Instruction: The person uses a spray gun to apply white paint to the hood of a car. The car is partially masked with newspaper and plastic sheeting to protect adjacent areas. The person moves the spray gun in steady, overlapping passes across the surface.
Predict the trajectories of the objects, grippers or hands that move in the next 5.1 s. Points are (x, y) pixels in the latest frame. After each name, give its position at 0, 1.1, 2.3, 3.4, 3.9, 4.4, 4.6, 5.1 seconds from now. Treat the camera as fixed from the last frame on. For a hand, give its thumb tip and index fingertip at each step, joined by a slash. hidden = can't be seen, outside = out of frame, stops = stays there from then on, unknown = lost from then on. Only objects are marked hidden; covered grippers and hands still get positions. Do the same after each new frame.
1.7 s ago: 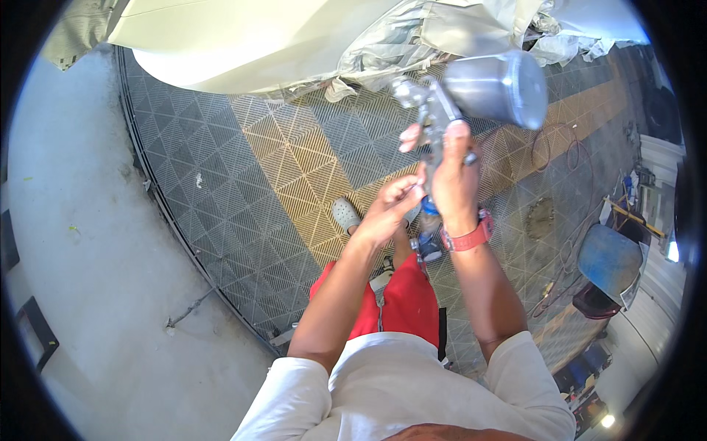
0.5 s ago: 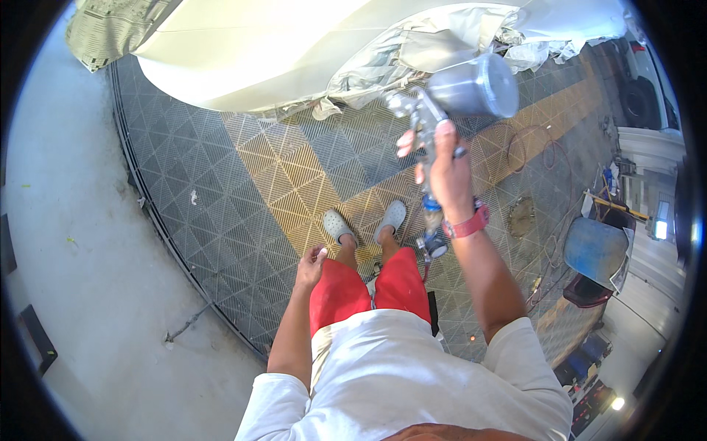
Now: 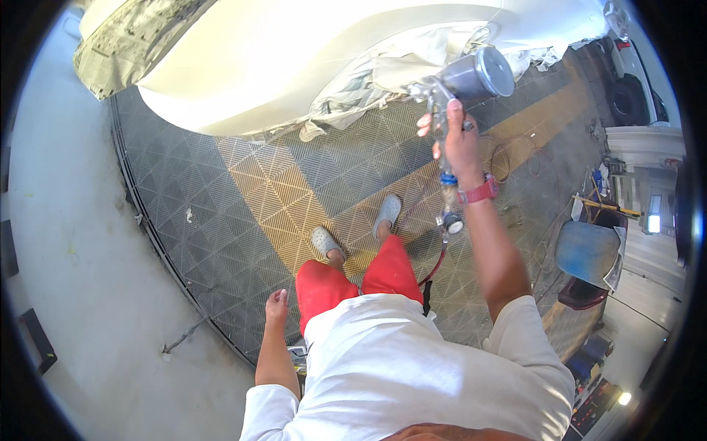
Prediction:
metal spray gun with paint cup: (442, 96) (520, 72) (509, 76) (502, 63) (514, 78) (508, 68) (493, 70) (427, 89)
round metal paint cup lid: (497, 71) (561, 69) (547, 83) hidden hidden (542, 63) (538, 63) (471, 63)
red air hose: (437, 263) (499, 216) (501, 135) (515, 125) (510, 134) (523, 153) (513, 169) (482, 210)
left hand: (285, 290)/(282, 292) (325, 268)/(317, 267) (384, 236)/(375, 227) (386, 239)/(375, 231) (387, 241)/(376, 234) (473, 142)/(465, 141) (482, 125)/(484, 127) (437, 155)/(441, 150)
right hand: (453, 99)/(427, 109) (531, 75)/(507, 73) (520, 69)/(499, 66) (514, 49)/(492, 53) (535, 54)/(514, 52) (516, 71)/(495, 71) (507, 74)/(486, 76) (437, 97)/(424, 88)

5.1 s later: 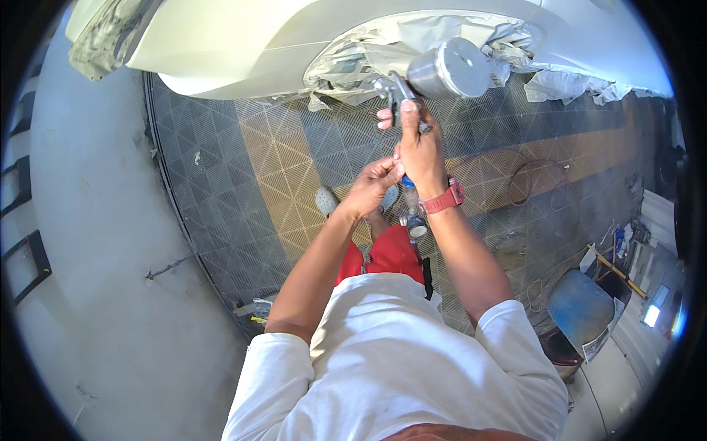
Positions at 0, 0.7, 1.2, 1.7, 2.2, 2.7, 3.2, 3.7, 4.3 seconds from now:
metal spray gun with paint cup: (404, 90) (389, 85) (590, 90) (429, 71) (278, 90) (556, 70) (616, 67) (287, 54) (263, 28)
round metal paint cup lid: (466, 67) (451, 45) (640, 105) (520, 39) (312, 19) (630, 76) hidden outside outside
red air hose: (418, 254) (406, 279) (463, 258) (401, 293) (354, 296) (445, 298) (459, 259) (343, 311) (325, 308)
left hand: (402, 169)/(412, 164) (314, 211)/(319, 207) (282, 249)/(282, 251) (288, 233)/(288, 233) (279, 252)/(281, 253) (281, 227)/(284, 227) (281, 239)/(282, 241) (277, 233)/(277, 233) (269, 245)/(270, 246)
right hand: (400, 104)/(397, 88) (381, 97)/(373, 97) (598, 88)/(574, 86) (438, 73)/(414, 84) (270, 101)/(281, 96) (570, 79)/(534, 86) (628, 66)/(600, 62) (277, 62)/(292, 69) (246, 32)/(272, 41)

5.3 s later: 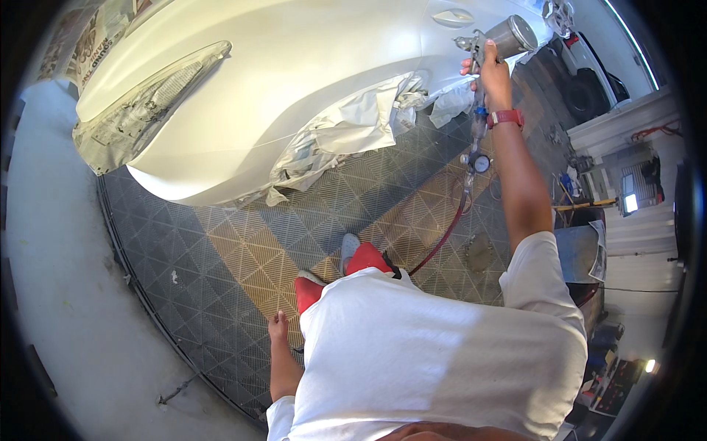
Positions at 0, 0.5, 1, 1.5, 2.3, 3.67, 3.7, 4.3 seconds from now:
metal spray gun with paint cup: (482, 46) (295, 107) (198, 144) (426, 52) (489, 29) (507, 16) (508, 15) outside
round metal paint cup lid: (524, 32) (339, 39) (216, 71) (478, 17) (536, 14) (547, 1) (548, 1) hidden
red air hose: (444, 239) (388, 294) (343, 293) (434, 268) (456, 234) (469, 223) (469, 221) (455, 248)
left hand: (280, 309)/(281, 313) (278, 309)/(279, 313) (278, 327)/(278, 329) (274, 307)/(275, 310) (285, 308)/(285, 313) (280, 297)/(283, 300) (280, 297)/(282, 300) (285, 305)/(285, 308)
right hand: (488, 41)/(469, 54) (298, 108)/(290, 117) (195, 141)/(199, 153) (437, 50)/(414, 68) (498, 23)/(475, 36) (510, 9)/(496, 22) (511, 7)/(498, 20) outside

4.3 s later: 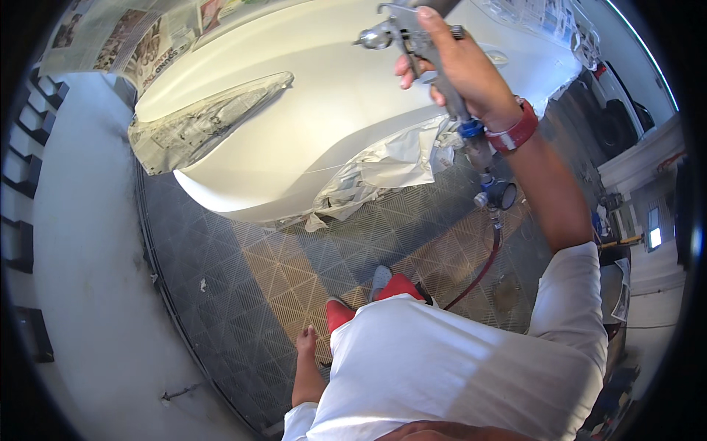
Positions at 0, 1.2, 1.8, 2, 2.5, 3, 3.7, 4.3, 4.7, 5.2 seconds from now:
metal spray gun with paint cup: (411, 28) (532, 16) outside outside outside outside outside (416, 17) (282, 92) (430, 120)
round metal paint cup lid: hidden (563, 1) hidden hidden hidden hidden hidden outside outside (496, 86)
red air hose: (483, 271) (518, 231) (519, 235) (496, 232) (527, 221) (534, 205) (407, 266) (395, 321) (299, 335) (377, 335)
left hand: (312, 326)/(311, 330) (318, 316)/(320, 321) (317, 322)/(319, 326) (318, 324)/(320, 328) (321, 329)/(325, 334) (324, 319)/(323, 322) (264, 308)/(266, 311) (265, 308)/(266, 312) (244, 301)/(244, 303) (268, 326)/(268, 327)
right hand: (421, 12)/(402, 43) (533, 5)/(526, 21) outside outside outside outside outside outside/(413, 29) (276, 80)/(284, 104) (430, 117)/(424, 127)

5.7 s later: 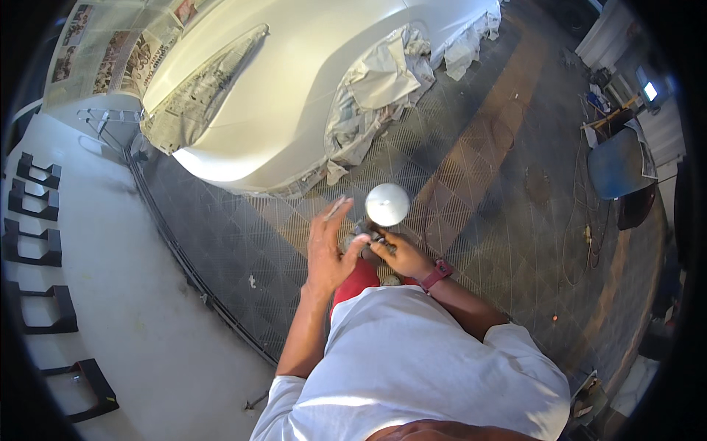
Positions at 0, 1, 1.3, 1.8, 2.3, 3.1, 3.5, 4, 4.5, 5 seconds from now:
metal spray gun with paint cup: (372, 234) (271, 329) (236, 347) (231, 350) (219, 322) (233, 206) (176, 205) (199, 198) (193, 207) (216, 221)
round metal paint cup lid: (388, 204) (226, 309) (192, 339) (192, 329) (180, 291) (238, 193) (215, 191) (192, 189) (196, 200) (226, 221)
red air hose: (400, 232) (361, 315) (290, 343) (291, 324) (303, 297) hidden hidden (198, 285) (191, 271) hidden
left hand: (370, 234)/(350, 203) (227, 309)/(238, 302) (196, 339)/(199, 326) (198, 328)/(197, 323) (188, 293)/(188, 284) (238, 256)/(251, 261) (189, 239)/(199, 237) (205, 251)/(221, 250) (181, 216)/(198, 214) (164, 139)/(187, 129)
right hand: (374, 247)/(369, 229) (271, 345)/(270, 327) (231, 357)/(232, 342) (220, 356)/(229, 351) (209, 328)/(221, 324) (216, 217)/(221, 222) (162, 207)/(170, 207) (190, 188)/(200, 188) (187, 209)/(198, 203) (209, 228)/(220, 216)

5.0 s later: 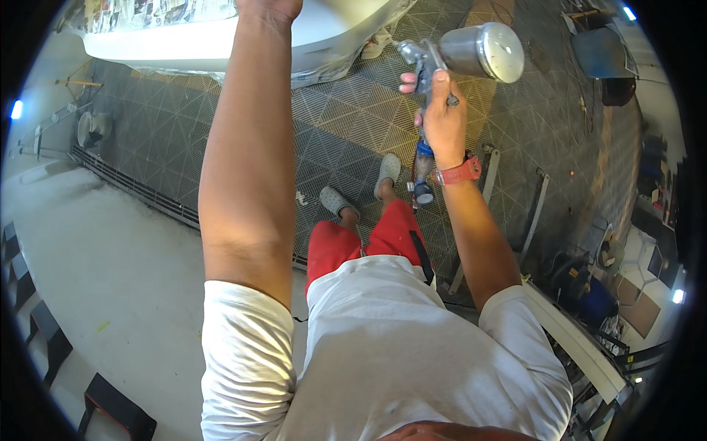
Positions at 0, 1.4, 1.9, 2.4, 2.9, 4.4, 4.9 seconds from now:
metal spray gun with paint cup: (432, 61) outside (468, 17) (343, 72) (483, 18) (467, 24) (423, 75)
round metal paint cup lid: (505, 52) outside outside (348, 22) hidden hidden (445, 66)
red air hose: hidden (476, 141) (474, 160) (462, 110) (494, 128) (479, 121) (461, 92)
left hand: outside (324, 247)/(316, 244) (354, 278)/(349, 281) (347, 246)/(339, 245) (354, 266)/(344, 265) (377, 243)/(370, 239) (378, 243)/(371, 241)
right hand: (437, 69)/(422, 56) outside (479, 15)/(453, 27) (347, 77)/(335, 85) (491, 20)/(472, 31) (472, 29)/(456, 35) (426, 84)/(419, 86)

